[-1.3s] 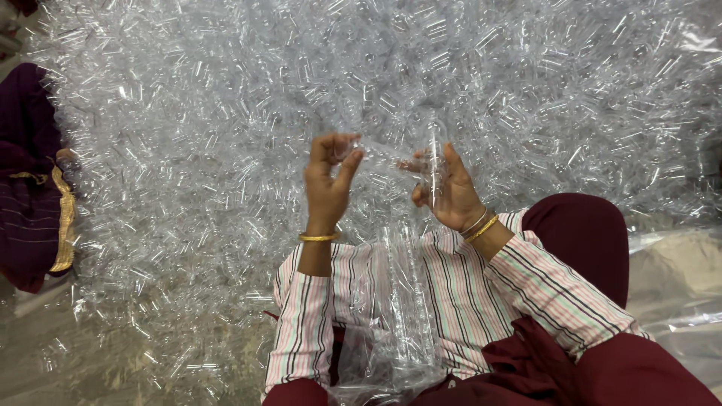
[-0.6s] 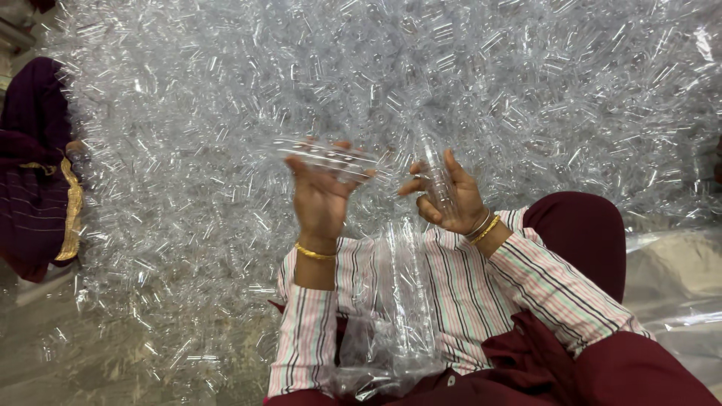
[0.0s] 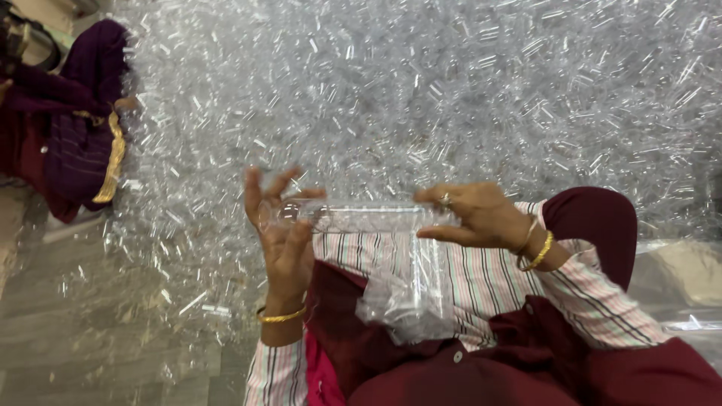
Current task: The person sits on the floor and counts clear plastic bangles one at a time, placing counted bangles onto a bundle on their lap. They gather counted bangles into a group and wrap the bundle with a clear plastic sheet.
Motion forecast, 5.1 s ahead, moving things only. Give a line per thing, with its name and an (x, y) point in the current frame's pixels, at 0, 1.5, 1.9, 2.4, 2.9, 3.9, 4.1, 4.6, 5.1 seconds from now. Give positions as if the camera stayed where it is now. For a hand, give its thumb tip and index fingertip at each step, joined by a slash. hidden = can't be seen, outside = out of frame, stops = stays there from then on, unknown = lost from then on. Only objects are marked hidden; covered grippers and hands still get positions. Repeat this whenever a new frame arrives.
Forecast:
clear plastic bag of stacked pieces: (412, 288) (422, 275) (388, 253) (383, 264) (389, 290) (402, 287) stops
stack of clear plastic pieces: (361, 217) (364, 326) (350, 291) hidden hidden hidden hidden hidden hidden
stack of clear plastic pieces: hidden hidden hidden hidden hidden (434, 169) (437, 161) (453, 151) (447, 174)
left hand: (306, 227)/(267, 181) (334, 347)/(327, 312) (340, 335)/(324, 305) (357, 306)/(340, 297) (300, 318)/(304, 308) (418, 179)/(436, 159) (401, 163)/(413, 137) (419, 208)/(419, 179) (437, 191)/(448, 167)
right hand: (422, 235)/(416, 198) (424, 276)/(395, 270) (379, 308)/(331, 279) (356, 358)/(292, 343) (352, 328)/(337, 300) (421, 193)/(429, 177) (435, 174)/(439, 157) (452, 162)/(448, 151) (432, 180)/(431, 161)

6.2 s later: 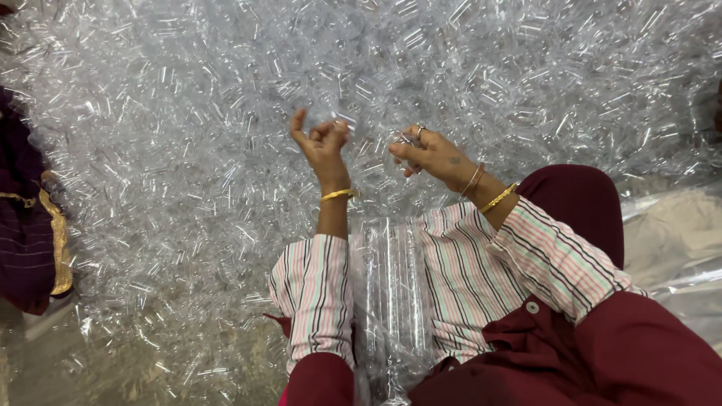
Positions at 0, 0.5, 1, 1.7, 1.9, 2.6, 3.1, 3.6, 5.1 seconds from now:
stack of clear plastic pieces: (404, 144) (397, 141) (403, 139) (419, 123) (417, 122) (417, 123) (401, 150) (411, 145) (427, 130)
left hand: (351, 128)/(322, 113) (344, 129)/(344, 117) (331, 145)/(313, 117) (375, 126)/(362, 102) (385, 134)/(365, 107) (364, 130)/(357, 122) (342, 138)/(345, 134) (345, 165)/(335, 152) (360, 144)/(340, 112)
right hand: (394, 147)/(393, 143) (396, 143)/(387, 128) (397, 141)/(392, 127) (409, 127)/(413, 111) (410, 126)/(414, 108) (410, 128)/(415, 112) (395, 163)/(394, 145) (405, 136)/(399, 133) (437, 99)/(406, 114)

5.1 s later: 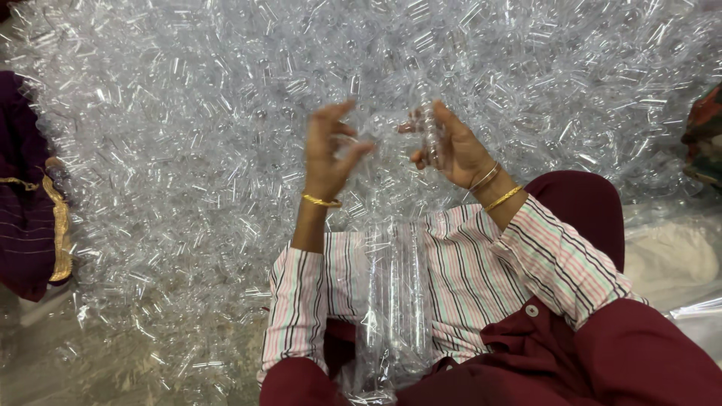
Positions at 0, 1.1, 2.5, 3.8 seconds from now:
clear plastic bag of stacked pieces: (395, 307) (395, 307) (395, 307) (408, 270)
stack of clear plastic pieces: (431, 133) (438, 115) (396, 171) (328, 344)
left hand: (364, 144)/(347, 112) (410, 193)/(413, 172) (262, 160)/(283, 126) (316, 359)/(304, 328)
right hand: (442, 103)/(412, 117) (464, 91)/(422, 99) (412, 160)/(381, 179) (422, 310)/(397, 306)

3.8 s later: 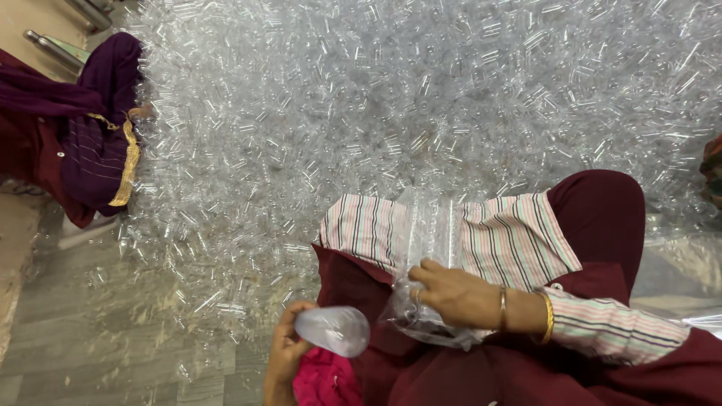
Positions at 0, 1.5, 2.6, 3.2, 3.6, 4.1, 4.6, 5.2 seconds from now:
clear plastic bag of stacked pieces: (429, 265) (410, 266) (412, 277) stops
stack of clear plastic pieces: hidden hidden hidden (451, 155) (450, 155) (469, 139) (451, 150) (449, 163)
left hand: (318, 341)/(313, 308) (350, 331)/(356, 316) (372, 173)/(358, 148) (423, 144)/(418, 128) (424, 152)/(425, 134) (402, 143)/(394, 128) (395, 136)/(382, 118) (438, 156)/(436, 137)
right hand: (436, 304)/(413, 295) (326, 367)/(300, 356) (430, 212)/(429, 192) (447, 167)/(458, 153) (448, 164)/(444, 147) (487, 143)/(477, 122) (448, 161)/(444, 141) (464, 160)/(438, 153)

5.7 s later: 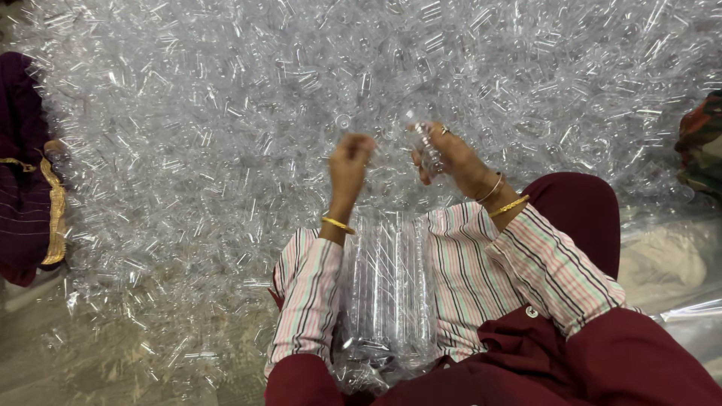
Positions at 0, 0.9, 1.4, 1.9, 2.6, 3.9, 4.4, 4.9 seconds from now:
stack of clear plastic pieces: (426, 149) (421, 152) (433, 144) (432, 144) (442, 138) (442, 134) (435, 143) (427, 151)
left hand: (371, 141)/(367, 138) (386, 146)/(381, 144) (330, 179)/(321, 160) (379, 158)/(369, 136) (365, 144)/(361, 138) (389, 181)/(380, 154) (368, 128)/(359, 109) (280, 137)/(286, 107)
right hand: (432, 133)/(409, 134) (434, 128)/(403, 143) (449, 115)/(414, 128) (445, 119)/(412, 134) (464, 109)/(424, 120) (466, 106)/(427, 119) (454, 114)/(415, 127) (446, 120)/(405, 141)

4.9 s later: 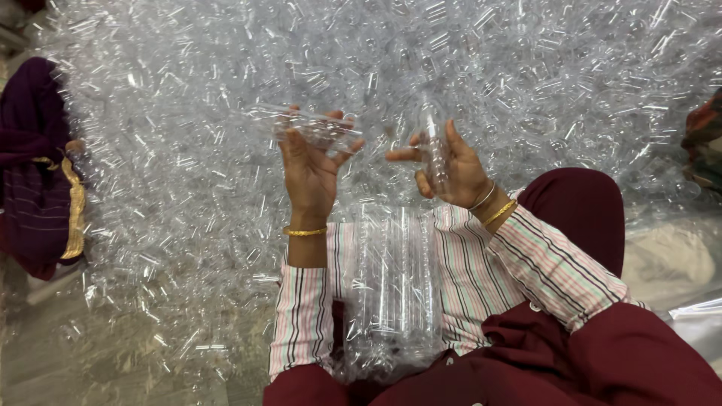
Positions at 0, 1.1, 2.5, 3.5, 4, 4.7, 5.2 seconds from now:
clear plastic bag of stacked pieces: (395, 291) (395, 291) (373, 276) (376, 288) stops
stack of clear plastic pieces: (433, 149) (338, 264) hidden hidden hidden hidden hidden
clear plastic sheet: (675, 268) (675, 268) (675, 268) (692, 283) (700, 268) (647, 221) outside
left hand: (288, 135)/(295, 106) (350, 296)/(332, 268) (327, 311)/(311, 300) (267, 292)/(250, 288) (290, 249)/(283, 242) (546, 173)/(541, 176) (628, 211)/(621, 175)
right hand: (452, 119)/(411, 140) (376, 377)/(356, 387) (345, 364)/(333, 354) (704, 287)/(706, 282) outside outside outside

